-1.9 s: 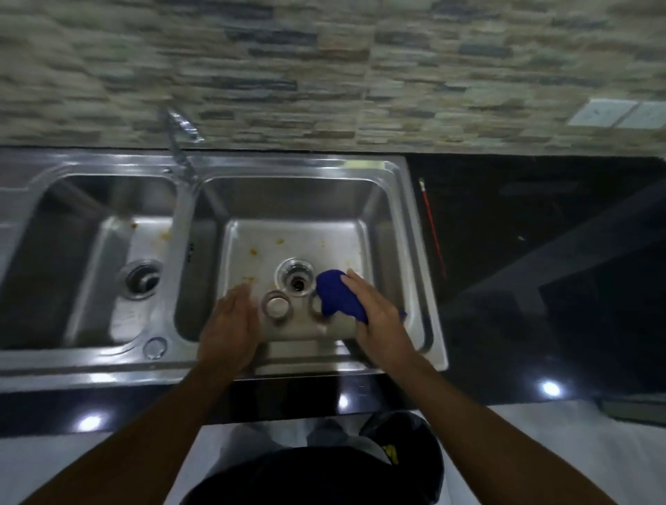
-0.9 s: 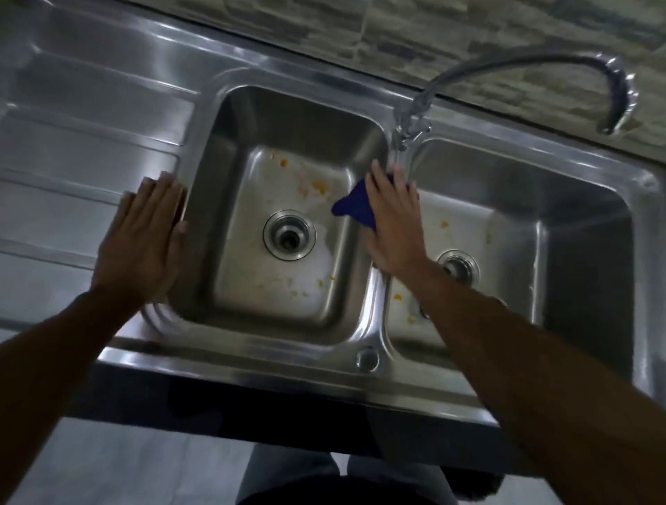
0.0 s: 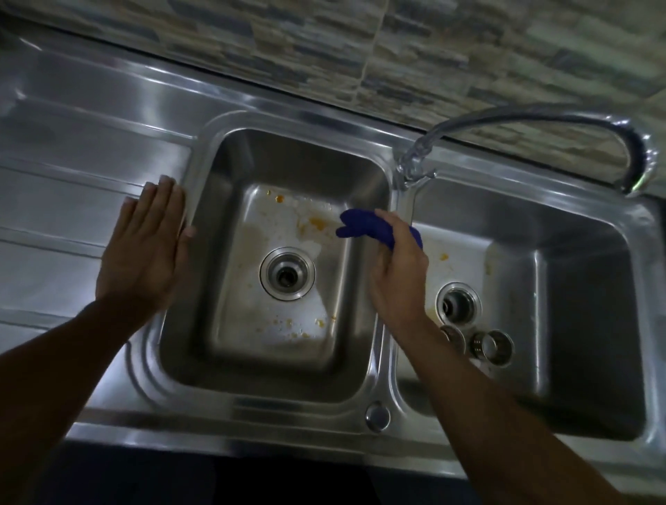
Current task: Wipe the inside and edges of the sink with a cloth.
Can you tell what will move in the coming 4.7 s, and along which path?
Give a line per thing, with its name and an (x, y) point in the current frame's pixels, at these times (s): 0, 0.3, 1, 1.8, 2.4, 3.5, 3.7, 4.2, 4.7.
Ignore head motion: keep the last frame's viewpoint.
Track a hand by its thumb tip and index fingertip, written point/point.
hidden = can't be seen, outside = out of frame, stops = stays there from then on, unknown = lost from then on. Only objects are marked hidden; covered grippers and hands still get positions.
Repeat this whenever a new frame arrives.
blue cloth: (373, 226) (369, 113) (325, 140) (257, 125) (180, 209) (269, 401) (255, 399) (378, 289) (362, 352)
left hand: (186, 228)/(176, 188) (184, 229)/(173, 191) (182, 229)/(174, 192) (114, 285)/(103, 244) (93, 304)/(84, 259) (131, 332)/(115, 289) (132, 331)/(116, 288) (131, 330)/(117, 287) (162, 254)/(152, 223)
right hand: (385, 251)/(384, 212) (392, 151)/(395, 102) (336, 178)/(308, 124) (267, 160)/(237, 118) (213, 238)/(172, 201) (302, 429)/(256, 416) (281, 433)/(234, 417) (380, 328)/(358, 313) (336, 386)/(303, 347)

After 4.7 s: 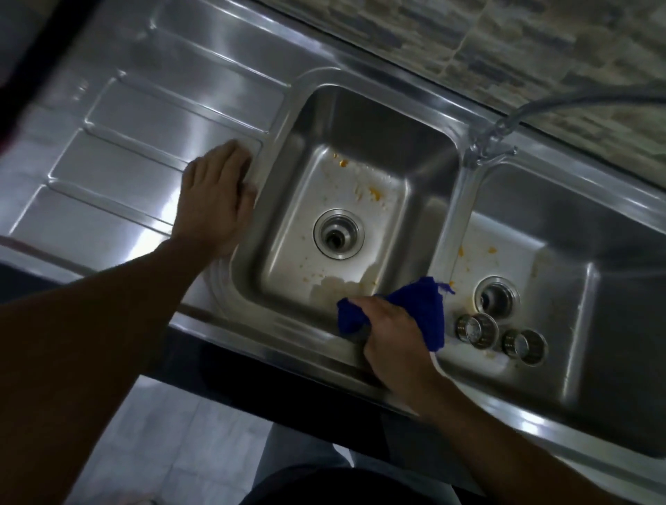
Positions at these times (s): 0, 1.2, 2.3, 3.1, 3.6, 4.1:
blue cloth: (406, 310) (305, 250) (327, 167) (308, 247) (302, 260) (372, 203)
left hand: (249, 183)/(243, 154) (250, 175)/(245, 144) (251, 170)/(246, 130) stops
right hand: (375, 337)/(352, 295) (289, 283)/(281, 252) (304, 176)/(320, 154) (287, 278)/(276, 247) (297, 286)/(282, 263) (346, 210)/(375, 178)

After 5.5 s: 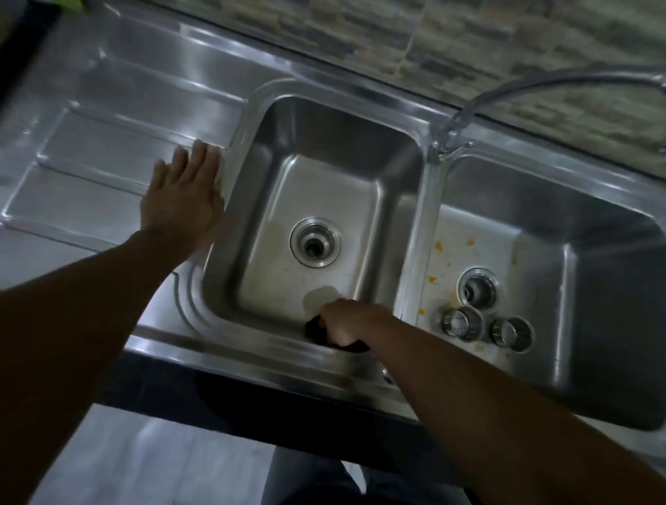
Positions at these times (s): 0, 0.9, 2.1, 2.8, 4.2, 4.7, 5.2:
blue cloth: (328, 333) (422, 198) (465, 146) (482, 143) (658, 206) outside outside
left hand: (214, 187)/(209, 152) (351, 359)/(339, 332) (439, 228)/(425, 193) (439, 228)/(426, 194) (471, 261)/(458, 206) (515, 391)/(480, 364) (518, 392)/(487, 359)
right hand: (331, 331)/(332, 330) (405, 227)/(417, 191) (476, 183)/(468, 145) (476, 172)/(480, 140) (649, 240)/outside outside outside

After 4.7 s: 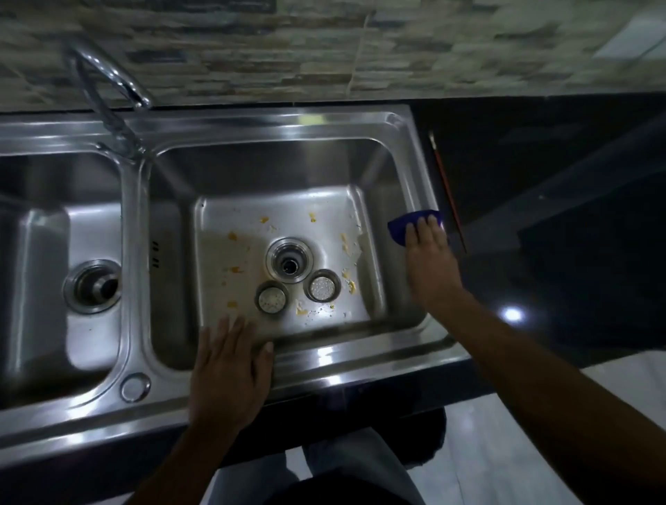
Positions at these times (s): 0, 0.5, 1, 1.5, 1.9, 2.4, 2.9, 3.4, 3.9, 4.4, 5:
blue cloth: (413, 226) (400, 202) (351, 322) (180, 364) (221, 354) (215, 248) (204, 208) (292, 200) (292, 202) (275, 204) (349, 223)
left hand: (266, 351)/(252, 336) (266, 350)/(256, 329) (166, 371)/(160, 336) (117, 398)/(110, 364) (118, 393)/(114, 361) (146, 227)/(123, 192) (154, 214)/(137, 186) (156, 216)/(136, 186) (159, 217)/(135, 184) (166, 220)/(138, 185) (173, 224)/(150, 189)
right hand: (419, 260)/(418, 220) (412, 230)/(405, 195) (372, 336)/(357, 313) (218, 383)/(183, 363) (251, 375)/(220, 352) (224, 240)/(213, 226) (207, 236)/(202, 206) (275, 218)/(293, 193) (309, 226)/(296, 200) (266, 231)/(266, 198) (355, 252)/(347, 220)

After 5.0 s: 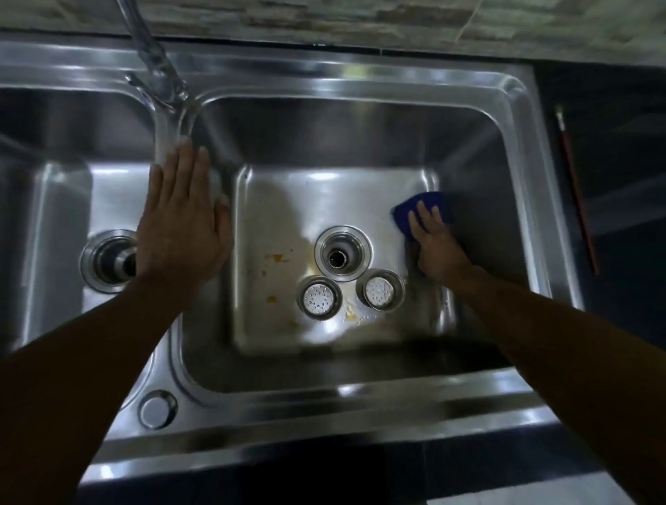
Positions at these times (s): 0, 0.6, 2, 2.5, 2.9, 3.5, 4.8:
blue cloth: (418, 214) (421, 255) (380, 314) (389, 321) (408, 270) (420, 277) (395, 258)
metal sink strainer basket: (380, 291) (380, 291) (355, 253) (357, 252) (374, 238) (412, 246) (387, 202)
left hand: (219, 199)/(194, 149) (380, 320)/(391, 257) (362, 281)/(358, 226) (368, 278)/(360, 225) (383, 267)/(377, 210) (419, 276)/(423, 233) (355, 254)/(345, 218)
right hand: (422, 251)/(416, 211) (429, 288)/(416, 248) (406, 323)/(378, 327) (417, 326)/(381, 328) (409, 271)/(401, 242) (430, 272)/(409, 240) (396, 280)/(382, 250)

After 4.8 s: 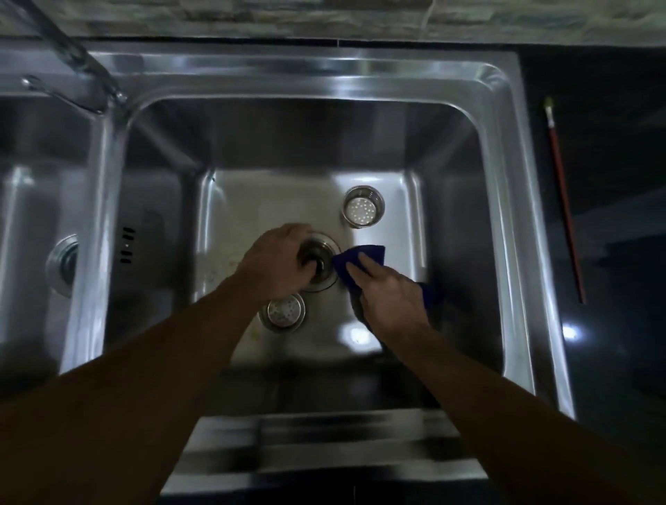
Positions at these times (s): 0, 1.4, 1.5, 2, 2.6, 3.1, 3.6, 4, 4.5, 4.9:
blue cloth: (364, 270) (279, 282) (274, 260) (242, 329) (262, 286) (221, 290) (244, 230) (286, 337) (228, 323) (330, 305)
metal sink strainer basket: (283, 311) (180, 217) stops
left hand: (318, 265)/(311, 225) (195, 247)/(182, 178) (192, 243)/(180, 174) (186, 239)/(177, 175) (188, 242)/(182, 176) (186, 238)/(178, 177) (188, 241)/(178, 177) (187, 239)/(174, 177) (191, 244)/(180, 178) (186, 246)/(177, 180)
right hand: (364, 294)/(351, 261) (290, 310)/(271, 285) (267, 277)/(262, 247) (248, 357)/(221, 344) (277, 310)/(256, 290) (219, 312)/(205, 296) (212, 236)/(211, 223) (292, 369)/(272, 344) (228, 354)/(202, 339) (345, 327)/(310, 306)

